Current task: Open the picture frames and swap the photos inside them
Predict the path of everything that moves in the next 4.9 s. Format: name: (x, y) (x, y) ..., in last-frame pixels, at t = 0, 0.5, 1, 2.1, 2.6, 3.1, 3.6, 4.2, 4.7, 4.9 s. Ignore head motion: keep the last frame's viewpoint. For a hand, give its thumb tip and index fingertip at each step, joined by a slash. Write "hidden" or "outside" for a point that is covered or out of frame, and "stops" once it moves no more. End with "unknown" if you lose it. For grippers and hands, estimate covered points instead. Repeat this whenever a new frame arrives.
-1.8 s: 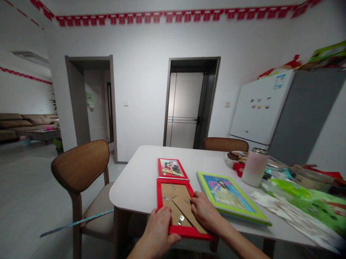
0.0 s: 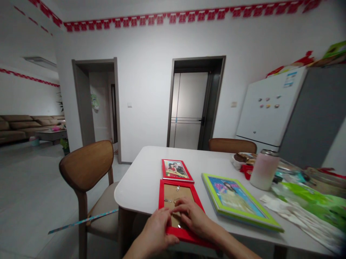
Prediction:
red picture frame with purple photo: (181, 209) (180, 206) (194, 184) (236, 194) stops
red picture frame for couple portrait: (176, 170) (176, 170) (176, 170) (177, 169) (179, 190) (178, 175) (172, 201) (175, 202) stops
photo of couple with red dress: (176, 169) (176, 169) (176, 169) (177, 168) (179, 189) (177, 172) hidden hidden hidden hidden
left hand: (178, 243)/(174, 221) (183, 250)/(180, 220) (201, 204)/(198, 202) (176, 197)/(172, 188) (184, 224)/(182, 198) (175, 195)/(172, 177) (160, 217)/(151, 203) (168, 228)/(168, 216) (170, 231)/(169, 213) (170, 233)/(167, 210)
right hand: (180, 212)/(171, 214) (192, 214)/(182, 207) (198, 204)/(187, 198) (181, 186)/(175, 175) (191, 217)/(180, 202) (193, 198)/(188, 187) (181, 211)/(177, 203) (175, 214)/(171, 217) (162, 194)/(162, 196) (167, 186)/(168, 190)

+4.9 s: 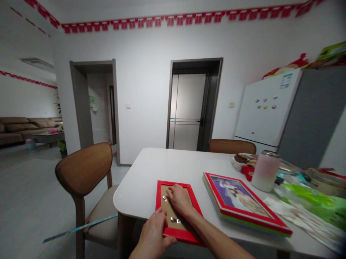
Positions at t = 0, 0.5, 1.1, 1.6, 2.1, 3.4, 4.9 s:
red picture frame for couple portrait: (179, 209) (182, 211) (183, 211) (187, 214) (182, 207) (185, 211) (185, 210)
brown cardboard frame backing: (177, 209) (180, 210) (182, 209) (176, 198) (142, 199) stops
photo of couple with red dress: hidden hidden hidden hidden (180, 205) (160, 203) (184, 204)
left hand: (173, 241)/(169, 216) (174, 241)/(170, 219) (175, 242)/(171, 217) (168, 207)/(166, 194) (132, 200)/(133, 191) (139, 211)/(138, 201) (170, 219)/(170, 203)
right hand: (169, 190)/(169, 194) (182, 192)/(176, 187) (188, 206)/(185, 201) (184, 202)/(181, 195) (200, 211)/(197, 203) (203, 213)/(199, 208) (195, 200)/(188, 196)

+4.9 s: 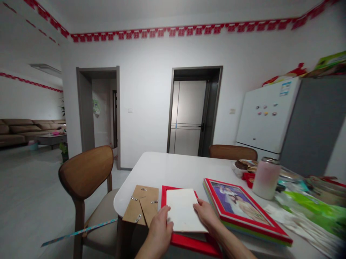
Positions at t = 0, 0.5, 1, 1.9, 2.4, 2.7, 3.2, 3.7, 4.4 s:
red picture frame for couple portrait: (186, 216) (186, 216) (186, 216) (182, 211) (183, 217) (184, 217) (182, 222) stops
brown cardboard frame backing: (142, 205) (144, 206) (146, 202) (185, 210) (183, 216) (183, 216) (180, 220) (179, 221) (185, 214)
left hand: (170, 224)/(170, 208) (149, 232)/(150, 205) (135, 215)/(136, 204) (186, 245)/(179, 225) (183, 252)/(177, 223) (183, 253)/(178, 223) outside/(177, 228) outside/(178, 228) outside/(177, 227)
right hand: (195, 206)/(188, 202) (186, 204)/(186, 198) (153, 216)/(149, 198) (196, 227)/(189, 220) (194, 209)/(190, 213) (198, 213)/(193, 218) (175, 196)/(176, 199) (178, 194)/(180, 196) (169, 211)/(168, 217)

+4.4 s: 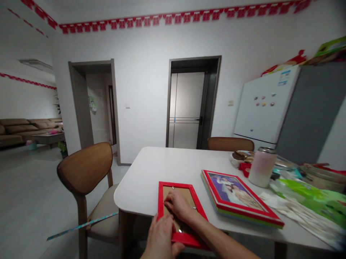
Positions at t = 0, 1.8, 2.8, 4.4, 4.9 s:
red picture frame with purple photo: (235, 193) (235, 193) (179, 179) (181, 170) (181, 170)
red picture frame for couple portrait: (181, 212) (234, 179) (178, 167) (178, 168) (186, 177)
green picture frame: (242, 218) (242, 218) (179, 183) stops
photo of couple with red dress: hidden (235, 178) (179, 166) (177, 166) hidden
left hand: (182, 249)/(176, 217) (219, 189)/(208, 179) (168, 173)/(166, 172) (164, 172)/(169, 185) (188, 195)/(184, 184)

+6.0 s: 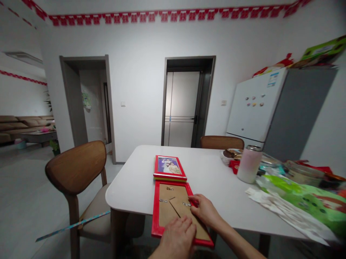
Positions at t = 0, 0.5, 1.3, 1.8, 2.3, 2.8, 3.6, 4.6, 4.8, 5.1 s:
red picture frame for couple portrait: (177, 210) (177, 208) (175, 208) (174, 208) (174, 206) (176, 209) (185, 207) (186, 211) stops
brown cardboard frame backing: (177, 207) (173, 207) (172, 205) (168, 205) (172, 203) (148, 195) (130, 202) stops
photo of couple with red dress: hidden hidden hidden hidden hidden (176, 205) (182, 203) (156, 205) stops
left hand: (196, 246)/(196, 224) (173, 244)/(168, 222) (172, 242)/(168, 219) (172, 240)/(166, 224) (170, 240)/(167, 208) (138, 195)/(138, 188) (175, 217)/(171, 197) (142, 217)/(140, 204) (147, 222)/(147, 207) (158, 233)/(164, 211)
right hand: (195, 206)/(187, 200) (189, 200)/(187, 200) (161, 196)/(160, 198) (177, 222)/(173, 221) (180, 208)/(175, 197) (174, 194)/(173, 187) (197, 199)/(196, 187) (202, 204)/(200, 202) (201, 203)/(200, 202) (200, 203)/(199, 196)

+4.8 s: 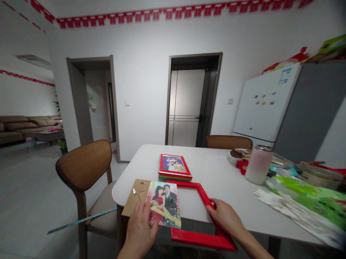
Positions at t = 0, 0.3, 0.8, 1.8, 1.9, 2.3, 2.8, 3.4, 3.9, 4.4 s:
brown cardboard frame backing: (137, 197) (137, 197) (137, 197) (137, 197) (137, 197) (137, 197) (146, 195) (193, 204) (192, 204) (189, 206)
photo of couple with red dress: (163, 204) (163, 203) (174, 190) (191, 204) (190, 205) (187, 206) (190, 206) hidden hidden hidden
left hand: (154, 220)/(153, 205) (165, 231)/(171, 210) (163, 189)/(166, 184) (184, 245)/(180, 215) (183, 244)/(180, 215) (156, 238)/(161, 208) (133, 211)/(137, 197) (185, 228)/(187, 216) (188, 238)/(184, 216) (187, 237)/(181, 213)
right hand: (208, 204)/(207, 202) (207, 203)/(205, 196) (183, 195)/(177, 194) (200, 195)/(194, 193) (199, 195)/(195, 192) (195, 197)/(193, 191) (151, 210)/(151, 194) (207, 222)/(200, 210) (200, 199)/(196, 200) (201, 201)/(196, 204)

